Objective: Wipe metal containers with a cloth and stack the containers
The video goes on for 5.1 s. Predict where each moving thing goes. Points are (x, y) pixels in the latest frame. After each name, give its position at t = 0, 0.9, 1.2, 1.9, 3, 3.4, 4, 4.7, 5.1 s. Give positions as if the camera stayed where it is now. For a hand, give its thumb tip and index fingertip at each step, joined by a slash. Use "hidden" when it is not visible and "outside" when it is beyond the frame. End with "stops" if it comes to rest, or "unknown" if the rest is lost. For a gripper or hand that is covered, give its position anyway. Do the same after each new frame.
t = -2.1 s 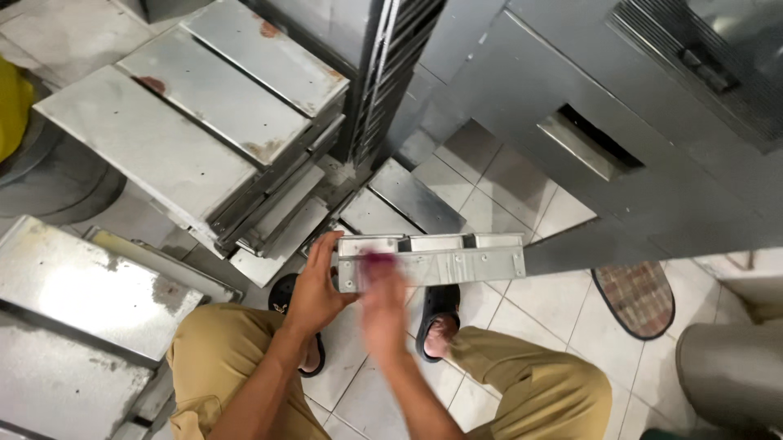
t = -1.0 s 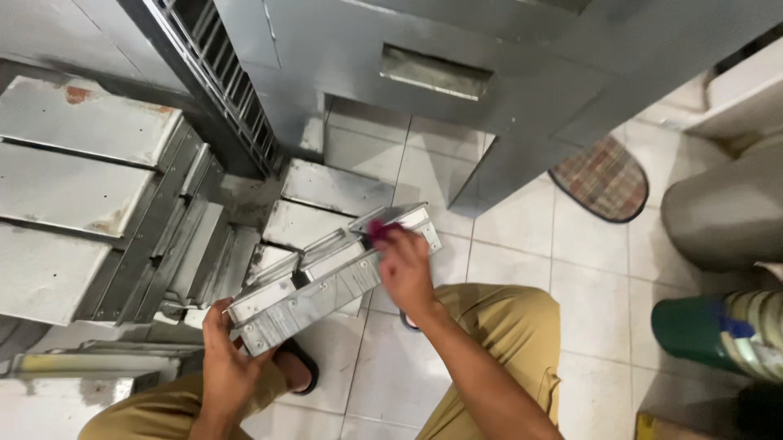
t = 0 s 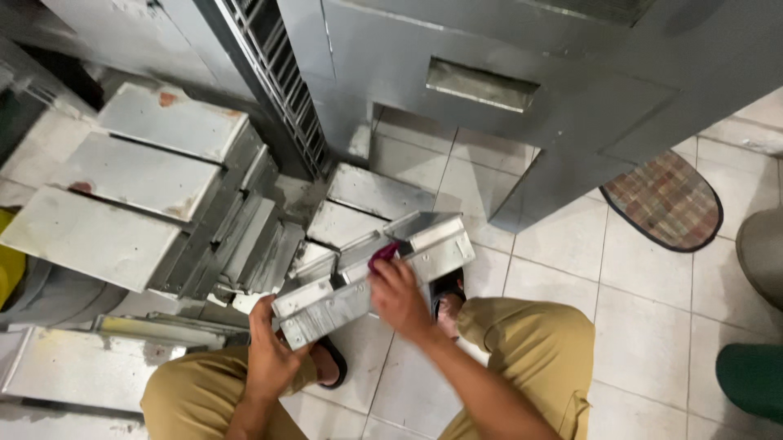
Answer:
magenta cloth: (384, 255) (438, 236) (353, 299) (401, 247) (290, 289) (411, 234) (456, 215) (447, 211) (452, 207)
three-section metal loaf pan: (369, 276) (356, 286) (375, 280) (361, 278) (341, 273) (349, 275) (362, 270) stops
left hand: (312, 345)/(274, 302) (317, 367)/(284, 324) (314, 364)/(288, 321) (315, 352)/(282, 305) (303, 335)/(273, 284) (306, 335)/(272, 285) (307, 333)/(276, 287) (315, 332)/(274, 286) (318, 331)/(278, 286)
right hand: (379, 287)/(369, 280) (437, 266)/(434, 256) (368, 324)/(359, 316) (406, 269)/(399, 265) (311, 309)/(295, 306) (418, 258)/(403, 256) (465, 246)/(453, 234) (453, 229)/(440, 248) (451, 232)/(442, 240)

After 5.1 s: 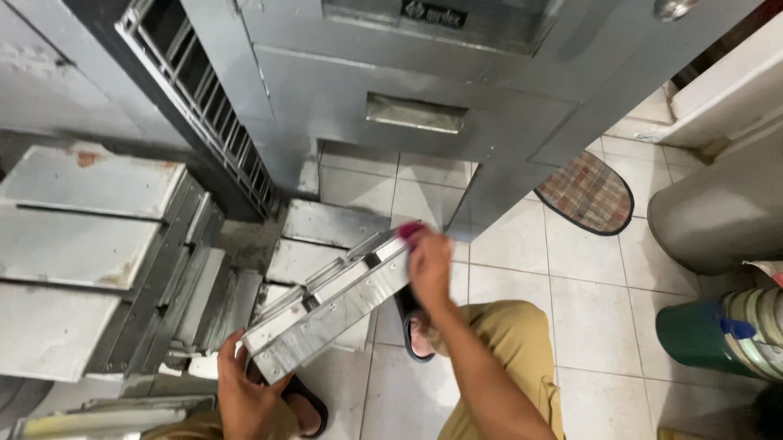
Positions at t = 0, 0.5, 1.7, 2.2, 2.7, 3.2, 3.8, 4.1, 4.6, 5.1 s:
magenta cloth: (411, 231) (414, 228) (368, 264) (350, 268) (282, 313) (328, 289) (328, 302) (355, 299) (382, 278) (380, 275)
three-section metal loaf pan: (330, 303) (334, 301) (331, 307) (329, 306) (320, 308) (323, 308) (335, 305) (334, 307) (340, 310) (347, 305)
right hand: (414, 254)/(406, 263) (423, 256)/(414, 244) (382, 289)/(374, 281) (358, 295)/(347, 293) (300, 336)/(291, 337) (346, 315)/(337, 308) (359, 323)/(342, 324) (361, 322)/(352, 320) (392, 295)/(373, 298) (386, 293)/(368, 295)

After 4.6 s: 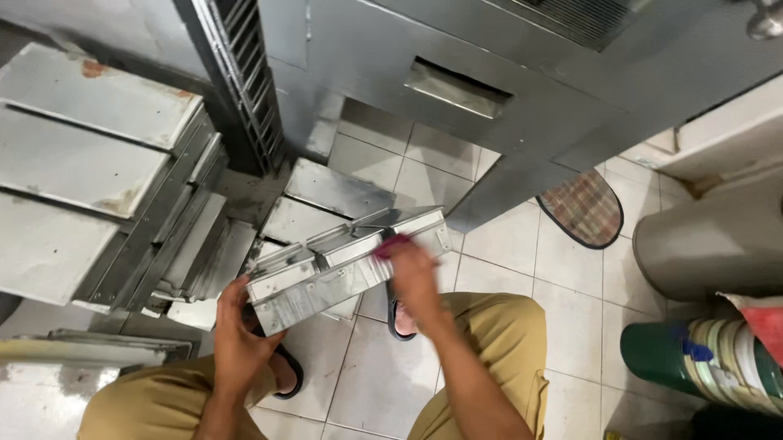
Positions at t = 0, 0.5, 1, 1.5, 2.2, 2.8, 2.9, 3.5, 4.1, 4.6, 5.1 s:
magenta cloth: (391, 247) (390, 243) (344, 273) (315, 274) (356, 261) (405, 228) (385, 247) (438, 234) (480, 223) (453, 213) (363, 226)
three-section metal loaf pan: (345, 271) (352, 268) (350, 267) (354, 263) (323, 276) (326, 274) (333, 271) (329, 270) (414, 221) (354, 242) (326, 264)
left hand: (285, 335)/(248, 288) (289, 336)/(253, 288) (290, 335)/(256, 290) (289, 337)/(253, 289) (275, 346)/(224, 305) (375, 297)/(344, 224) (368, 291)/(350, 230) (426, 270)/(398, 206) (421, 244)/(376, 167) (319, 316)/(277, 248) (287, 346)/(243, 271)
right hand: (400, 265)/(379, 265) (393, 262)/(376, 262) (345, 299)/(335, 305) (297, 314)/(287, 311) (372, 287)/(341, 284) (392, 247)/(382, 244) (372, 264)/(361, 259) (447, 239)/(451, 224) (488, 228)/(496, 215) (462, 226)/(460, 212) (377, 251)/(366, 238)

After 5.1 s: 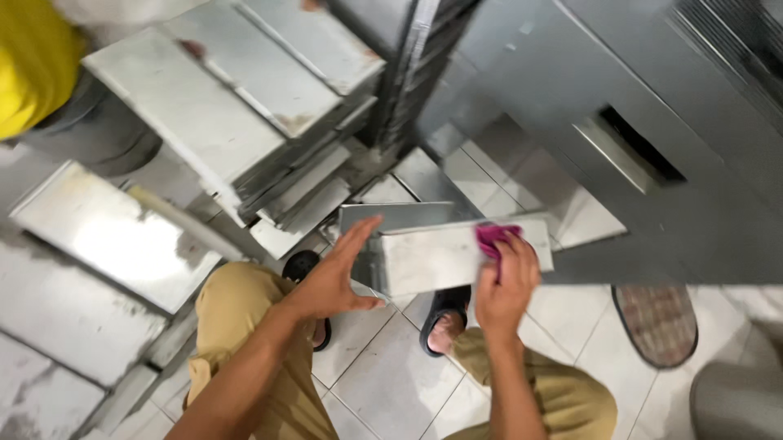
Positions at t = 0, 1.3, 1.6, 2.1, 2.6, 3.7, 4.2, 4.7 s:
magenta cloth: (494, 238) (500, 283) (504, 298) (508, 310) (523, 315) (552, 333) (564, 347) (578, 357)
three-section metal loaf pan: (443, 254) (440, 275) (449, 285) (454, 297) (458, 309) (458, 307) (449, 298) (437, 301)
flat metal pan lid: hidden (394, 222) (400, 229) (417, 241) (408, 245) (407, 255) (416, 222) (459, 107)
left hand: (383, 308)/(380, 225) (352, 229)/(338, 215) (346, 239)/(359, 232) (373, 264)/(385, 257) (400, 260)/(381, 242) (400, 278)/(386, 263) (416, 256)/(378, 218) (459, 188)/(390, 131)
right hand: (496, 266)/(493, 250) (497, 303)/(507, 289) (499, 317)/(506, 308) (502, 327)/(510, 316) (520, 329)/(531, 315) (514, 324)/(548, 327) (524, 351)/(550, 337) (540, 374)/(553, 342)

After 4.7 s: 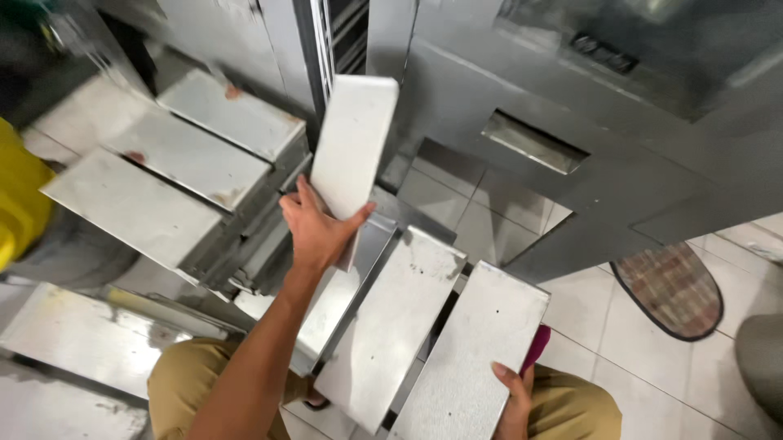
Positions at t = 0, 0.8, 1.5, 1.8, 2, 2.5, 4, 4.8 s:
three-section metal loaf pan: (391, 328) (454, 296) (457, 294) (455, 296) (447, 303) (454, 295) (444, 301) (402, 337)
flat metal pan lid: (352, 147) (234, 399) (227, 411) (226, 408) (238, 394) (241, 419) (260, 399) (340, 267)
left hand: (373, 217)/(303, 184) outside outside outside outside/(108, 427) outside outside (349, 321)/(272, 264)
right hand: (501, 374)/(515, 338) (556, 398)/(550, 361) (560, 397)/(555, 372) (558, 397)/(552, 378) (554, 402)/(548, 370) (559, 401)/(552, 367) (558, 406)/(549, 365) (512, 390)/(494, 360)

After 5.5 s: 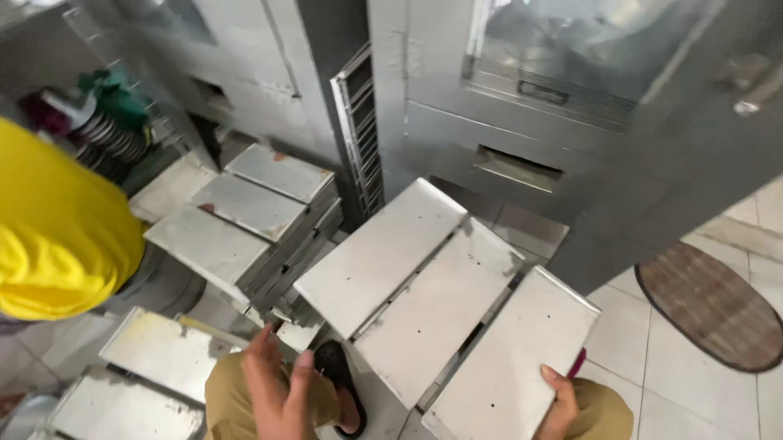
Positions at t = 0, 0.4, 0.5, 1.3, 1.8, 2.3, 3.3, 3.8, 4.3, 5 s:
magenta cloth: (577, 362) (567, 369) (551, 369) (493, 355) (479, 274) (455, 258) (378, 278) (366, 292) (350, 298) (379, 273)
three-section metal loaf pan: (438, 312) (443, 319) (442, 322) (420, 330) (405, 312) (390, 292) (395, 283) (387, 283) (383, 279) (393, 280)
flat metal pan lid: (382, 258) (394, 273) (395, 280) (389, 292) hidden hidden hidden hidden hidden hidden
left hand: (323, 370)/(287, 333) (360, 374)/(360, 313) (374, 401)/(379, 327) (391, 418)/(405, 367) (376, 375)/(364, 311) (362, 346)/(337, 292) (360, 334)/(340, 285) (351, 338)/(334, 285) (348, 326)/(334, 279) (353, 324)/(338, 278)
right hand: (545, 378)/(546, 363) (529, 365)/(532, 348) (516, 358)/(543, 358) (444, 335)/(503, 362) (476, 301)/(481, 286) (453, 281)/(459, 283) (388, 294)/(381, 299) (373, 307)/(367, 298) (361, 325)/(348, 312) (387, 292)/(375, 290)

